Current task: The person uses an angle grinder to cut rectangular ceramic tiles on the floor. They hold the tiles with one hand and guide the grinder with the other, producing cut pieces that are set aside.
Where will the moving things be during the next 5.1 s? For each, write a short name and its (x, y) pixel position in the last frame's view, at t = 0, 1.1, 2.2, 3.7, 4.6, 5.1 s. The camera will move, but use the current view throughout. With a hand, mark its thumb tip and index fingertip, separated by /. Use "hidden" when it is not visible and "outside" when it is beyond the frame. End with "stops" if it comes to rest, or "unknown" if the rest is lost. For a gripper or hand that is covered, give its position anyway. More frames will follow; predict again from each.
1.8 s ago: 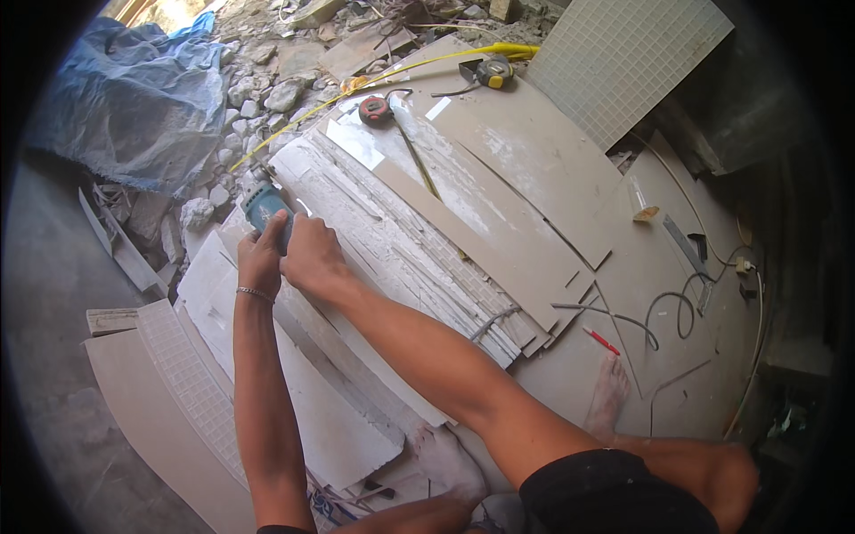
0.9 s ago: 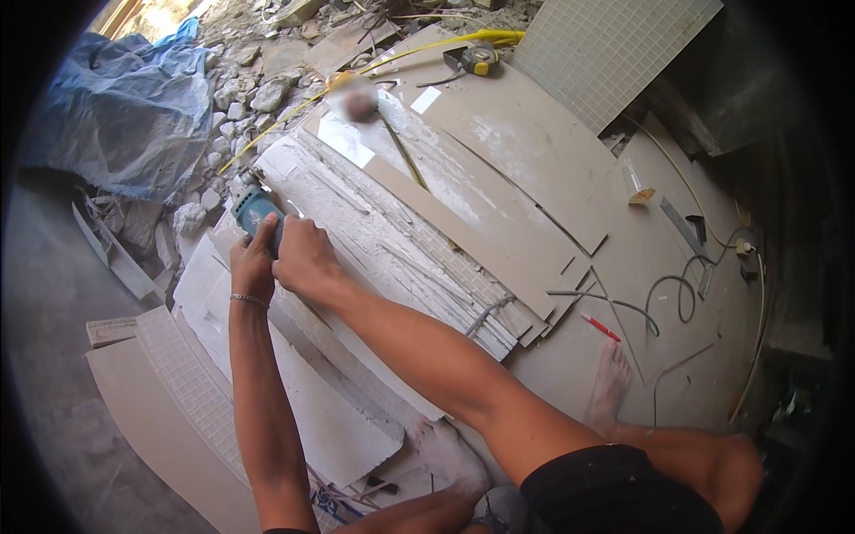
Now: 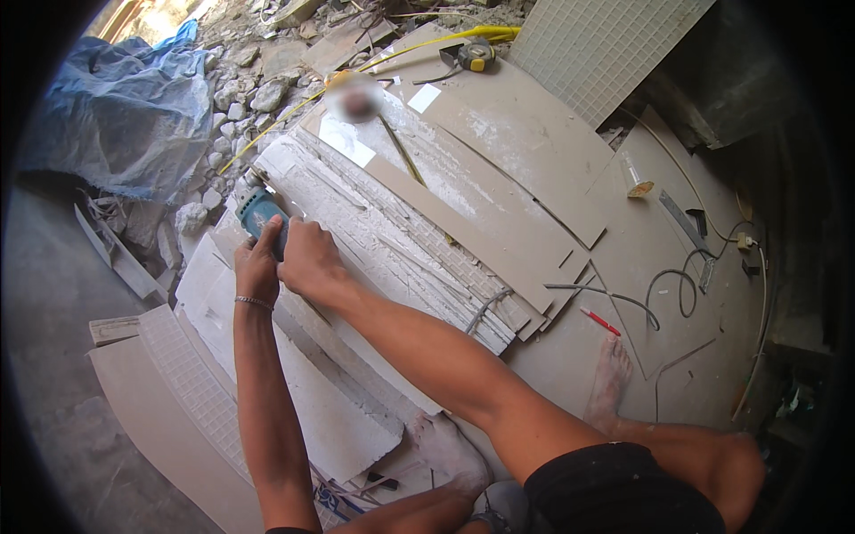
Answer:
teal angle grinder: (261, 214) (268, 222) (273, 229) (282, 239) (285, 243) (290, 247)
left hand: (275, 217)/(281, 226) (281, 225)/(288, 232) (287, 231)/(293, 238) (296, 242)/(303, 248) unknown
right hand: (282, 267)/(296, 236) (287, 274)/(304, 244) (292, 282)/(309, 250) (306, 295)/(320, 262) (309, 301)/(324, 267) (315, 305)/(329, 272)

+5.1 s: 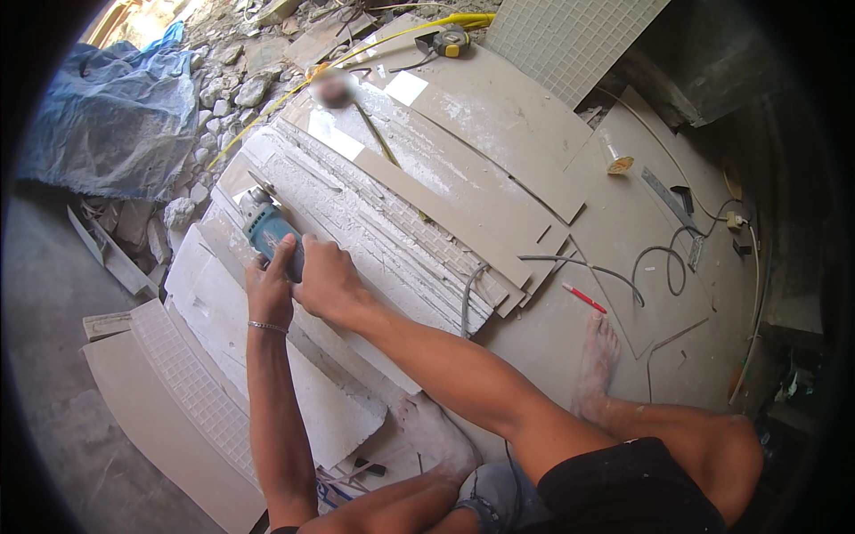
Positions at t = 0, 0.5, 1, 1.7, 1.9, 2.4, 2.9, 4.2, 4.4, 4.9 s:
teal angle grinder: (271, 231) (271, 233) (275, 237) (277, 242) (279, 244) (283, 248) (282, 248) (289, 257) stops
left hand: (286, 236)/(291, 243) (288, 236)/(292, 243) (293, 243)/(296, 249) (296, 248)/(298, 252) (297, 251)/(300, 255) (302, 254)/(303, 259) (301, 254)/(303, 259) (308, 264)/(310, 268) (307, 263)/(309, 267) (314, 269)/(313, 273)
right hand: (296, 287)/(309, 254) (291, 286)/(310, 254) (296, 292)/(315, 260) (305, 300)/(319, 265) (306, 301)/(321, 267) (309, 305)/(325, 272) (306, 305)/(324, 271) (314, 316)/(331, 280) stops

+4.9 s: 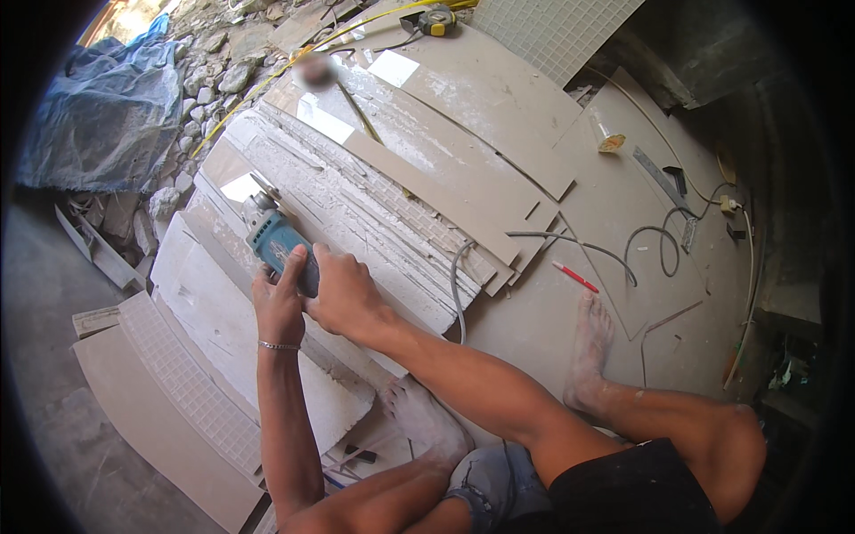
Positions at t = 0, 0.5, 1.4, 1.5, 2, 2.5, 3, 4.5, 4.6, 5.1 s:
teal angle grinder: (275, 240) (281, 246) (284, 250) (285, 251) (286, 252) (289, 256) (293, 261) (303, 276) (303, 273) (307, 279)
left hand: (298, 248)/(297, 253) (301, 253)/(301, 256) (304, 257)/(305, 260) (305, 258)/(306, 260) (306, 258)/(307, 262) (311, 263)/(311, 267) (316, 267)/(316, 273) (323, 283)/(321, 285) (325, 281)/(322, 281) (332, 287)/(322, 286)
right hand: (302, 300)/(320, 262) (309, 307)/(326, 267) (312, 307)/(330, 271) (313, 310)/(330, 272) (316, 310)/(331, 272) (318, 315)/(335, 277) (323, 320)/(340, 280) (328, 333)/(346, 295) stops

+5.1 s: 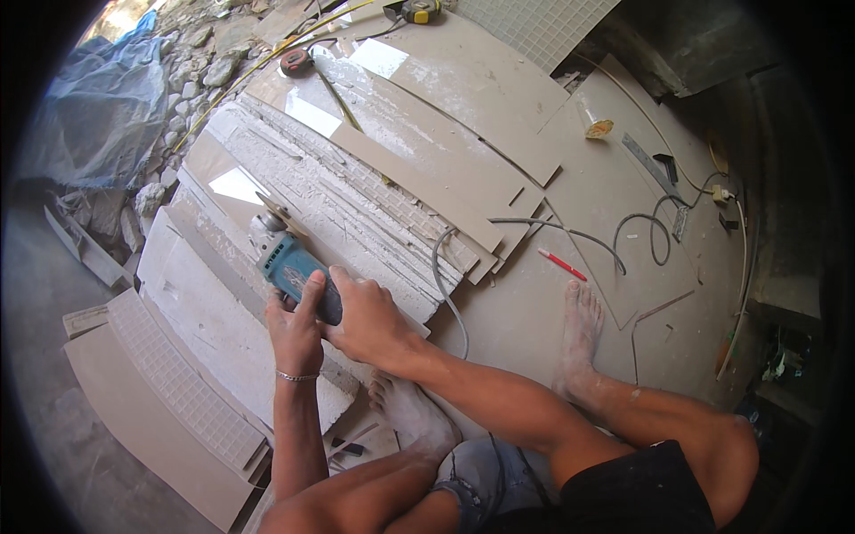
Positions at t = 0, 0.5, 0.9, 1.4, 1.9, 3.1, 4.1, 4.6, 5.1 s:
teal angle grinder: (291, 266) (290, 265) (294, 271) (298, 276) (297, 276) (300, 292) (433, 182) (408, 194) (320, 215)
long beige tile strip: (242, 202) (242, 202) (242, 202) (242, 202) (242, 202) (242, 202) (272, 255) (266, 235) (249, 217)
left hand: (316, 273)/(307, 273) (315, 274)/(306, 272) (318, 280)/(309, 278) (320, 283)/(315, 282) (320, 284)/(315, 285) (327, 299)/(312, 292) (418, 343)/(381, 308) (406, 325)/(373, 292) (310, 269)/(292, 256)
right hand: (318, 320)/(336, 282) (318, 320)/(335, 281) (321, 325)/(338, 291) (328, 332)/(343, 284) (327, 330)/(342, 290) (332, 348)/(347, 295) (439, 268)/(450, 235) (421, 276)/(428, 235) (348, 279)/(355, 234)

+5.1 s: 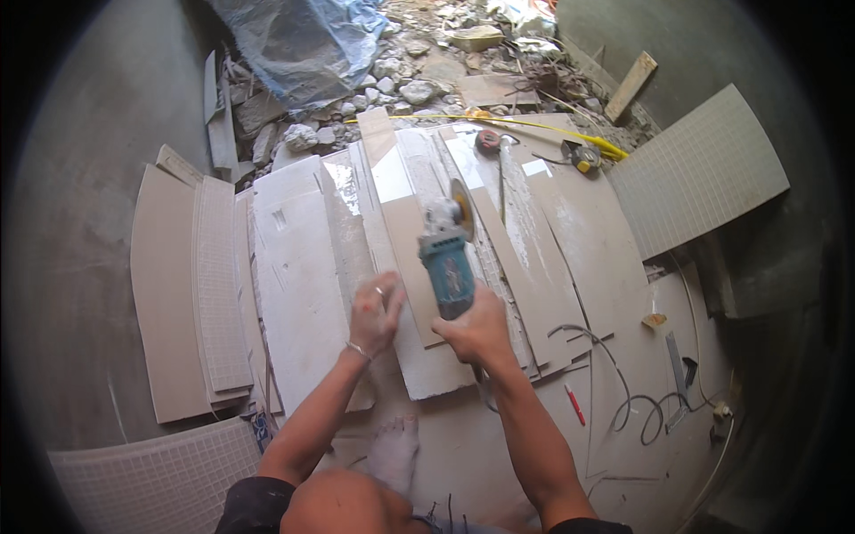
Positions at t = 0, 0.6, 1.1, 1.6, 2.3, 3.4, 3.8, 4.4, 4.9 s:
teal angle grinder: (448, 264) (405, 251) stops
long beige tile strip: (403, 227) (386, 203) (384, 203) (385, 200) stops
left hand: (402, 294)/(393, 274) (380, 242)/(375, 209) (385, 241)/(383, 212) (380, 240)/(390, 225) (382, 246)/(383, 212) (380, 241)/(384, 216) (372, 232)/(367, 206) (374, 236)/(383, 220) (370, 234)/(379, 220)
right hand: (437, 320)/(458, 294) (403, 307)/(426, 293) (405, 307)/(425, 292) (404, 314)/(424, 295) (403, 310)/(424, 296) (404, 314)/(418, 300) (406, 313)/(415, 306) (395, 316)/(414, 302) (399, 324)/(416, 309)

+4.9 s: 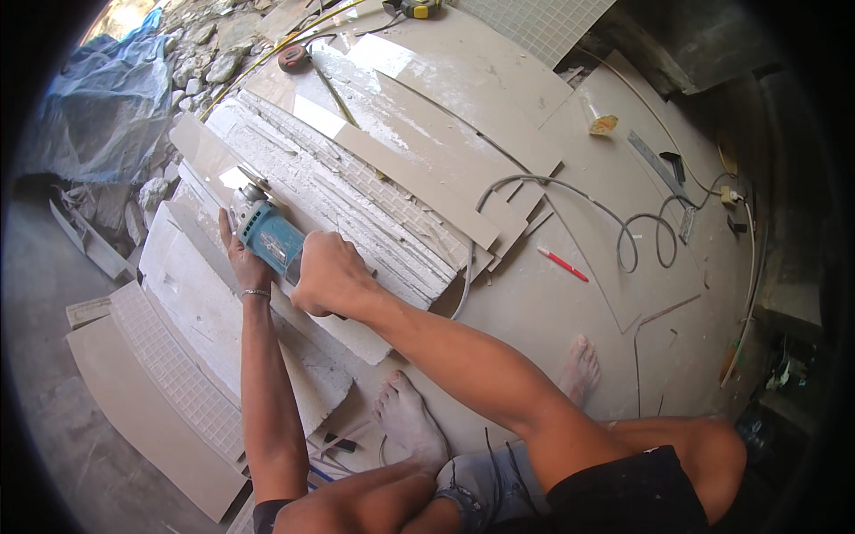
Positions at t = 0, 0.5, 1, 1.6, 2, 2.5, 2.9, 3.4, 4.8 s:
teal angle grinder: (270, 235) (273, 237) (279, 242) (287, 249) (289, 249) (294, 255) (299, 259) (302, 262) (315, 275)
left hand: (252, 227)/(252, 208) (251, 225)/(241, 204) stops
right hand: (309, 302)/(320, 273) (316, 298)/(324, 281) (321, 305)/(330, 289) (333, 318)/(336, 292) (335, 308)/(342, 296) (342, 322)/(345, 298) (346, 326)/(350, 303) (352, 330)/(354, 306) (365, 336)/(371, 308)

